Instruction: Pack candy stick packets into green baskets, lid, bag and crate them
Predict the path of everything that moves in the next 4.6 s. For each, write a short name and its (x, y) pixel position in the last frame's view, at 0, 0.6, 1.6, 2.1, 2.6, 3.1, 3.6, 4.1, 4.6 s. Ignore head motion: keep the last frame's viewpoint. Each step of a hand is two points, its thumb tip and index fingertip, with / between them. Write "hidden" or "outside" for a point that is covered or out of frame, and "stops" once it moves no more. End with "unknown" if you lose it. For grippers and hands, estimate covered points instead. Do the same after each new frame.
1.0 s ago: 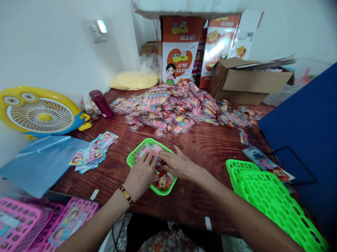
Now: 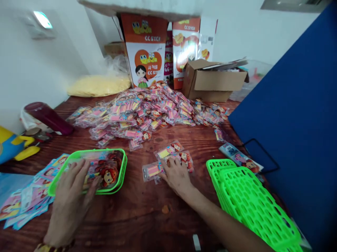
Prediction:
stack of candy stick packets: (168, 161) (172, 169) (175, 173) (176, 173) (181, 169) (177, 167) (170, 166) (170, 168) (171, 179)
left hand: (101, 186)/(98, 169) (148, 180)/(148, 166) (164, 171)/(162, 165) (163, 174)/(163, 169) (162, 168)/(162, 164) (158, 162)/(159, 163) (155, 159)/(156, 160) (156, 165)/(158, 164) (147, 179)/(147, 169)
right hand: (161, 171)/(163, 159) (165, 170)/(164, 169) (176, 171)/(174, 162) (181, 172)/(179, 165) (186, 165)/(187, 158) (185, 165)/(183, 158) (172, 165)/(172, 157) (171, 169)/(169, 160) (170, 188)/(167, 174)

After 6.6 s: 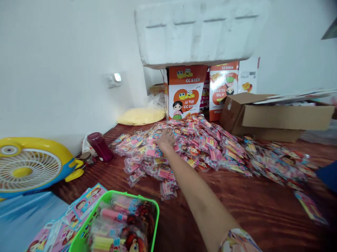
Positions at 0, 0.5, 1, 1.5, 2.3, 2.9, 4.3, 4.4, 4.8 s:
green plastic basket: (117, 228) (117, 228) (117, 228) (117, 228) (117, 228) (117, 228) (121, 237) outside outside
yellow and pink candy stick packet: hidden (186, 156) (214, 203) (212, 199) (215, 209) (215, 244) hidden hidden hidden
right hand: (156, 139)/(167, 129) (181, 153)/(184, 152) (225, 219)/(222, 214) (221, 211)/(217, 200) (223, 215)/(216, 200) outside/(213, 235) outside outside outside

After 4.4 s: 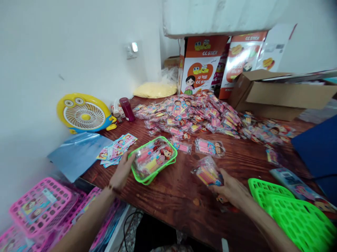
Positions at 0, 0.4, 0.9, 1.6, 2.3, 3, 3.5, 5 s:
green plastic basket: (153, 160) (179, 173) (179, 173) (179, 173) (179, 173) (179, 173) (179, 173) hidden
stack of candy stick packets: (210, 176) (197, 170) (180, 165) (181, 169) (179, 170) (181, 170) (180, 168) hidden
green perforated basket lid: (300, 225) (300, 225) (300, 225) (300, 225) (300, 225) (300, 225) (300, 225) outside
left hand: (136, 153)/(138, 152) (181, 211)/(178, 195) (175, 178)/(171, 162) (178, 180)/(175, 165) (177, 182)/(174, 163) (177, 180)/(174, 163) (176, 179)/(173, 165) unknown
right hand: (212, 184)/(214, 172) (195, 176)/(197, 156) (174, 173)/(182, 154) (185, 162)/(181, 152) (183, 175)/(178, 167) (185, 155)/(187, 157) (187, 180)/(181, 163) outside

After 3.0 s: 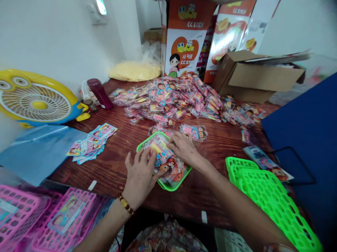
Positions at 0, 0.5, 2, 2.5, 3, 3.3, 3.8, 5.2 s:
green plastic basket: (164, 161) (164, 161) hidden (173, 153) (167, 155) (170, 156) (173, 157) (169, 157)
stack of candy stick packets: (164, 158) (163, 157) hidden (173, 152) (169, 151) (170, 151) (174, 153) hidden
green perforated basket lid: (274, 206) (274, 206) (272, 215) (289, 224) (282, 223) (286, 219) (207, 142) (168, 153)
right hand: (168, 143)/(170, 144) (170, 168)/(164, 151) (283, 210)/(298, 208) (318, 221)/(315, 218) (323, 227)/(310, 223) (325, 219)/(324, 220) (220, 163)/(209, 151) (174, 169)/(165, 163)

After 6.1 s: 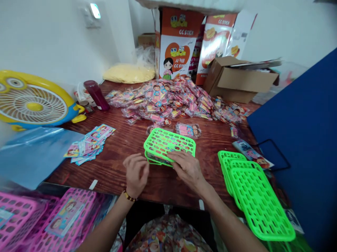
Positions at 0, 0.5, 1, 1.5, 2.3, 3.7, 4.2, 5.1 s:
green perforated basket lid: (170, 146) (171, 145) (170, 147) (171, 148) (172, 148) (174, 149) stops
left hand: (148, 164)/(149, 160) (168, 168)/(170, 165) (167, 171)/(169, 163) (166, 172)/(164, 161) (160, 167)/(161, 161) (150, 148)/(153, 138) (172, 147)/(175, 138) (175, 149)/(173, 137)
right hand: (175, 160)/(166, 157) (176, 159)/(169, 154) (175, 161)/(168, 158) (174, 163)/(168, 159) (174, 164)/(167, 161) (173, 168)/(166, 164) (177, 171)/(170, 167) (191, 173)/(182, 169)

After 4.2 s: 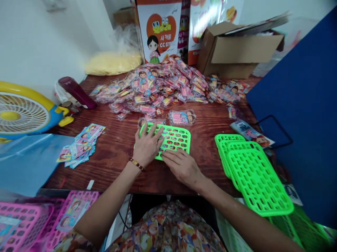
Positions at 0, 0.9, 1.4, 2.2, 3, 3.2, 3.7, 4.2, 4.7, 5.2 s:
green plastic basket: (164, 143) (164, 143) (164, 143) (164, 143) (163, 145) (162, 156) (164, 156) (167, 156) stops
green perforated basket lid: (164, 141) (164, 143) (164, 141) (163, 142) (164, 144) (163, 154) (166, 154) stops
left hand: (163, 139)/(165, 128) (166, 141)/(163, 128) (165, 139)/(162, 128) (166, 141)/(162, 128) (165, 142)/(163, 128) (160, 150)/(165, 134) (161, 153)/(166, 134) (160, 154)/(166, 134) (162, 153)/(162, 128) (163, 153)/(161, 129)
right hand: (169, 163)/(161, 160) (182, 163)/(173, 160) (182, 160)/(182, 164) (180, 161)/(175, 154) (179, 166)/(174, 155) (165, 185)/(162, 173) (185, 148)/(183, 147) (187, 147)/(184, 148) (166, 133)/(163, 136) (159, 125)/(160, 127)

